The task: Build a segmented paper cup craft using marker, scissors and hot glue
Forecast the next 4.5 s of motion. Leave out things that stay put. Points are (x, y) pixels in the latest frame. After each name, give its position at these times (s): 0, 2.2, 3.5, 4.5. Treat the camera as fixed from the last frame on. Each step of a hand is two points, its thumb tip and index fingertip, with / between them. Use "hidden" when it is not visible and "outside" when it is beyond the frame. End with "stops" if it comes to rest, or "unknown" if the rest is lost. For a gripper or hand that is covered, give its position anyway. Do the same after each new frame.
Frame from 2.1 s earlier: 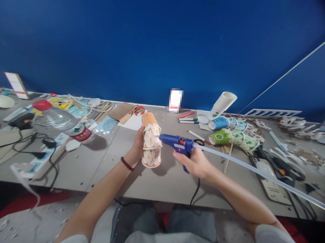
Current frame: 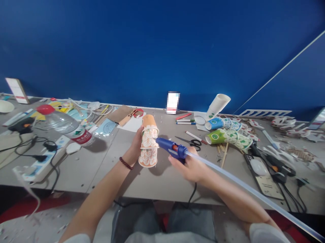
orange segmented paper cup fish: (149, 141) (157, 164) hidden (136, 135)
blue hot glue gun: (175, 149) (191, 166) (195, 161) (172, 162)
left hand: (144, 125)/(154, 130) (158, 139)/(166, 150) unknown
right hand: (172, 158)/(177, 163) (178, 170)/(173, 168) (185, 165)/(179, 165) (166, 166)/(168, 173)

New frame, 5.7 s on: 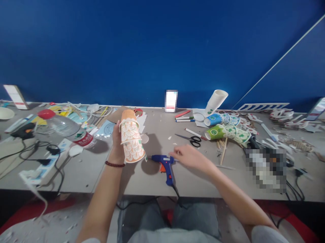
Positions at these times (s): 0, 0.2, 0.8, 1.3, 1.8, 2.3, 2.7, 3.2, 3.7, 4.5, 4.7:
orange segmented paper cup fish: (132, 136) (137, 139) (139, 140) (139, 139) (143, 139) (156, 131) (155, 133) stops
small white paper strip: (175, 144) (175, 144) (175, 144) (175, 144) (176, 142) (177, 123) (165, 121) (164, 124) stops
left hand: (121, 120)/(134, 123) (128, 123)/(141, 124) (129, 123)/(142, 124) (129, 122)/(143, 125) (134, 122)/(147, 127) (147, 115)/(145, 109) (151, 122)/(139, 112) (153, 124)/(139, 115) (154, 125)/(138, 116) stops
right hand: (169, 152)/(175, 160) (178, 142)/(176, 142) (177, 143)/(175, 145) (177, 144)/(175, 145) (176, 144)/(176, 145) (179, 125)/(181, 127) (171, 127)/(173, 129) (169, 129)/(170, 131) stops

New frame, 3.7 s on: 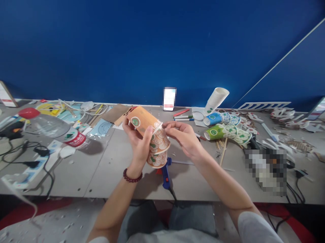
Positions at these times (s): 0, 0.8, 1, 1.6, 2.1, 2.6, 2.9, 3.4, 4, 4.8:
left hand: (150, 125)/(133, 116) (150, 126)/(131, 116) (149, 125)/(131, 117) (147, 126)/(129, 117) (147, 126)/(129, 117) (149, 127)/(129, 117) (150, 128)/(127, 116) (149, 129)/(126, 116) (148, 129)/(125, 116) (142, 126)/(127, 113)

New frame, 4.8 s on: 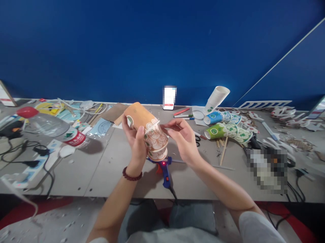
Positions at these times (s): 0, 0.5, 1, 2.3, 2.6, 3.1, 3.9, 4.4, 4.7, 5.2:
orange segmented paper cup fish: (151, 131) (149, 128) (149, 128) (150, 126) (157, 120) (159, 128) (160, 131) stops
blue hot glue gun: (164, 165) (164, 165) (164, 165) (164, 165) (164, 165) (164, 165) (163, 164) (165, 163) (168, 167) (177, 167)
left hand: (142, 125)/(127, 112) (139, 128)/(139, 117) (142, 129)/(136, 115) (138, 118)/(131, 116) (139, 114)/(138, 114) (150, 146)/(152, 139) (166, 178)/(163, 168) (168, 182)/(167, 184) (172, 187)/(170, 189) (178, 183)/(176, 189)
right hand: (168, 130)/(170, 127) (164, 139)/(161, 139) (165, 137)/(162, 139) (158, 144)/(165, 116) (166, 128)/(172, 112) (165, 130)/(167, 120) (177, 153)/(177, 155) (188, 173)/(180, 170) (197, 162)/(182, 153) (194, 161)/(177, 154)

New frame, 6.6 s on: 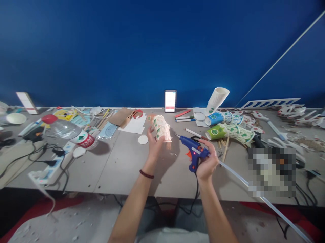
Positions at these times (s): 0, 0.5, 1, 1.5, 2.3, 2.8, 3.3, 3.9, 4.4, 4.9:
orange segmented paper cup fish: (160, 128) (163, 127) (163, 127) (163, 127) (163, 128) (163, 128) (161, 129) (161, 138) (159, 136) (157, 138)
blue hot glue gun: (194, 149) (192, 147) (190, 148) (190, 149) (190, 149) (190, 149) (192, 148) (190, 149) (184, 149) (173, 147)
left hand: (164, 135)/(151, 126) (167, 140)/(156, 124) (167, 139)/(155, 124) (168, 140)/(155, 124) (168, 140)/(155, 124) (169, 140)/(155, 124) (164, 136)/(152, 126) (158, 145)/(153, 135) (165, 152)/(161, 143) (176, 159)/(179, 151)
right hand: (213, 149)/(199, 141) (210, 146)/(197, 137) (207, 148)/(199, 135) (207, 150)/(208, 133) (207, 149)/(215, 133) (209, 148)/(222, 133) (213, 150)/(217, 133) (209, 148)/(208, 133) (202, 146)/(198, 131) (183, 155)/(192, 134)

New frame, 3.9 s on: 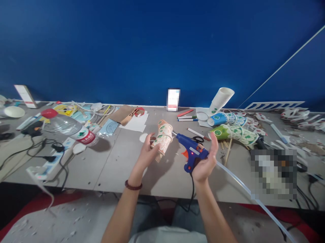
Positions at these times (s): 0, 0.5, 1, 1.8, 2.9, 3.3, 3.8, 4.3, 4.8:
orange segmented paper cup fish: (164, 137) (162, 135) (160, 137) (160, 137) (160, 137) (160, 137) (160, 137) (160, 137) (161, 126)
blue hot glue gun: (193, 149) (187, 149) (177, 147) (171, 146) (175, 147) (176, 144) (184, 141) (192, 135) (198, 137)
left hand: (160, 144)/(155, 134) (167, 151)/(164, 142) (179, 159)/(182, 150) (175, 158)/(175, 152) (180, 158)/(180, 152) (181, 157)/(179, 150) (185, 161)/(184, 160) (166, 136)/(155, 124) (159, 129)/(158, 124)
right hand: (213, 149)/(212, 133) (206, 147)/(202, 131) (187, 156)/(197, 134) (185, 162)/(186, 158) (188, 159)/(191, 152) (176, 154)/(175, 149) (179, 145)/(175, 147) (187, 137)/(183, 141) (194, 140)/(188, 142)

